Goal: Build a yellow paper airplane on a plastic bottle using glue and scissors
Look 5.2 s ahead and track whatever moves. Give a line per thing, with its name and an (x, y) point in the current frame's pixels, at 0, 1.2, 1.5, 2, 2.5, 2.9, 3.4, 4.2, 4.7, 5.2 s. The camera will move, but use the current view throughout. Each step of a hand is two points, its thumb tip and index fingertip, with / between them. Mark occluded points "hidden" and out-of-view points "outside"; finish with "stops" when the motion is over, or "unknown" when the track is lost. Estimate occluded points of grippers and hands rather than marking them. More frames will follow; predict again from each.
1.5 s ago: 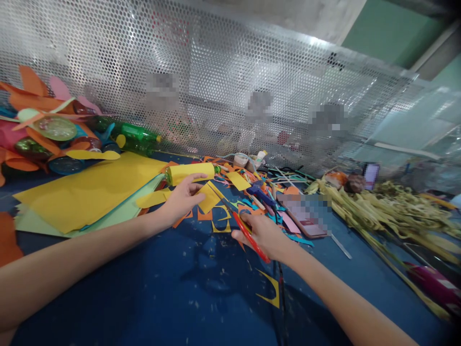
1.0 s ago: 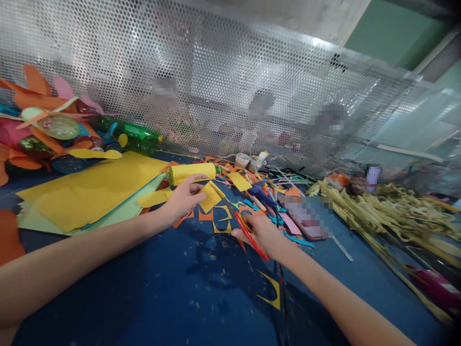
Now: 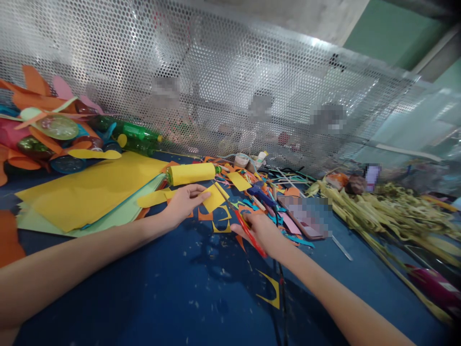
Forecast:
red-handled scissors: (246, 230) (250, 213) stops
yellow paper square: (212, 199) (214, 233) stops
small yellow paper strip: (222, 190) (220, 225) (217, 224) stops
left hand: (212, 195)/(211, 193) (216, 221)/(217, 222) (216, 223)/(217, 220) (211, 238)/(214, 236) (209, 233)/(215, 233) (208, 233)/(213, 238) (208, 236)/(211, 239) (209, 231)/(206, 234) (211, 234)/(215, 235) (213, 234)/(215, 237)
right hand: (230, 225)/(249, 232) (225, 233)/(222, 219) (223, 235)/(220, 235) (221, 238)/(220, 234) (221, 236)/(222, 235) (224, 237)/(219, 237) (225, 238)/(219, 238) (222, 234)/(223, 235) (221, 232)/(224, 234) (220, 235)/(219, 235)

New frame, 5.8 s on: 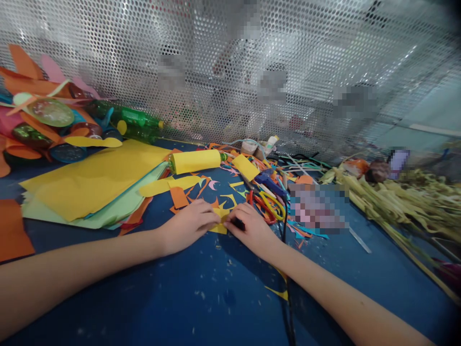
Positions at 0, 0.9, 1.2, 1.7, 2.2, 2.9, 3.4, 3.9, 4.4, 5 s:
left hand: (217, 224)/(220, 227) (218, 223)/(220, 223) (217, 222)/(218, 225) (216, 220)/(218, 222) (216, 219)/(218, 221) (216, 222)/(220, 224) (215, 220)/(221, 220) (214, 219)/(220, 215) (215, 219)/(219, 222) (215, 219)/(219, 219)

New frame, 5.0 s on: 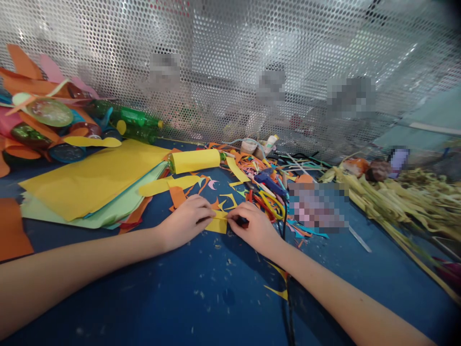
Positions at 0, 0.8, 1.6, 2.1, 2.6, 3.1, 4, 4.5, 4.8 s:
small yellow paper strip: (220, 214) (220, 215) (221, 217) (228, 225) (224, 222) (222, 213) stops
left hand: (214, 219)/(218, 219) (214, 217)/(219, 217) (218, 221)/(217, 221) (214, 232)/(224, 229) (215, 235)/(226, 231) (219, 216)/(218, 212) (220, 211)/(221, 212) (222, 211)/(224, 213) (223, 213)/(224, 214)
right hand: (232, 219)/(228, 221) (230, 219)/(228, 220) (228, 218)/(227, 220) (239, 205)/(230, 217) (227, 229)/(226, 234) (226, 219)/(225, 227) (226, 223)/(222, 225) stops

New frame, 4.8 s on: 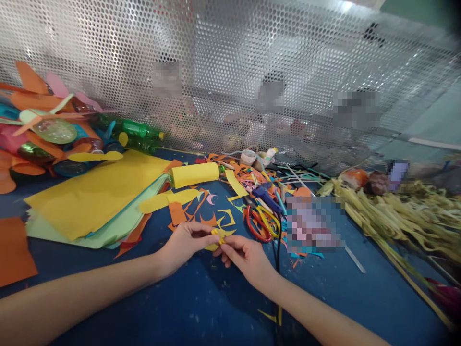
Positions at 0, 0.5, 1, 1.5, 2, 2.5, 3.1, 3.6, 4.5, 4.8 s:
small yellow paper strip: (219, 236) (219, 235) (217, 234) (216, 233) (217, 233) (256, 189) hidden hidden hidden (227, 205)
blue hot glue gun: (266, 197) (266, 197) (265, 195) (290, 187) (289, 187) (281, 194) (286, 194) (297, 192) (290, 193) (267, 205)
left hand: (219, 239)/(220, 238) (220, 237)/(220, 237) (219, 238)/(217, 238) (219, 238)/(217, 239) (218, 239)/(216, 240) (258, 192)/(259, 193) (260, 182)/(261, 182) (262, 181)/(260, 179) (252, 180)/(251, 179) (227, 201)/(228, 200)
right hand: (223, 246)/(215, 248) (223, 243)/(218, 244) (267, 203)/(268, 194) (292, 191)/(286, 191) (279, 194)/(280, 198) (271, 200)/(275, 210) (277, 198)/(277, 206) (286, 195)/(286, 203) (284, 197)/(275, 205) (266, 214)/(256, 220)

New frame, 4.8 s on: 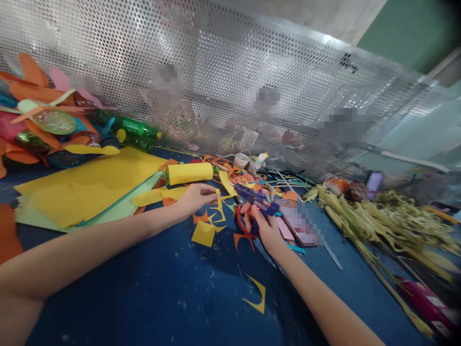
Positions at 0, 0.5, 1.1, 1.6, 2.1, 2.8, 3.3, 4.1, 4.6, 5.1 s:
small yellow paper strip: (219, 200) (203, 209) (204, 212) (205, 211) (204, 211) (204, 212) (203, 208) stops
blue hot glue gun: (256, 200) (231, 218) (229, 220) (229, 219) (229, 219) (229, 220) (228, 222) (228, 223) (258, 203) (252, 206)
left hand: (219, 196)/(220, 196) (203, 209)/(204, 209) (203, 212)/(206, 213) (203, 211)/(207, 211) (204, 211)/(207, 212) (204, 211)/(208, 211) (203, 207)/(205, 205) stops
right hand: (254, 207)/(245, 213) (226, 229)/(230, 239) (224, 229)/(226, 236) (224, 227)/(227, 234) (223, 227)/(228, 236) (223, 226)/(229, 235) (222, 228)/(230, 238) (222, 230)/(227, 237) (251, 209)/(256, 219) (257, 216)/(256, 206)

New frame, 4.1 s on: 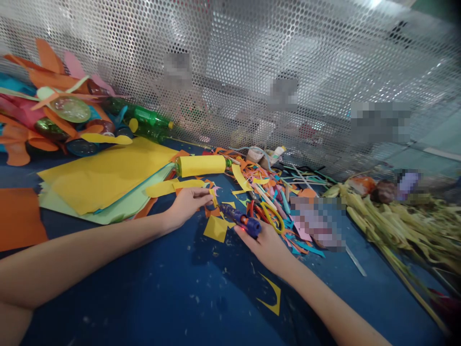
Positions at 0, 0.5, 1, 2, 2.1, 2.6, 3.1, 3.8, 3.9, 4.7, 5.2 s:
small yellow paper strip: (214, 198) (214, 199) (215, 200) (231, 219) (230, 218) (231, 219) (233, 223) (233, 225) (233, 224) (232, 225) (233, 220)
blue hot glue gun: (243, 220) (278, 200) (267, 202) (273, 211) stops
left hand: (215, 198)/(218, 197) (215, 197)/(216, 196) (215, 199)/(216, 197) (231, 222)/(232, 218) (231, 222)/(231, 217) (232, 223)/(231, 220) (231, 224)/(227, 227) (231, 222)/(231, 224) (232, 223)/(231, 226) (230, 221)/(230, 223) (227, 216)/(231, 215)
right hand: (237, 227)/(241, 234) (270, 207)/(275, 218) (272, 213)/(271, 203) (235, 228)/(238, 228) (235, 227)/(238, 227) (239, 224)/(239, 223) (239, 225)/(239, 225) (239, 226)/(236, 226) (237, 228)/(235, 226) (239, 226)/(235, 225) (240, 221)/(240, 225)

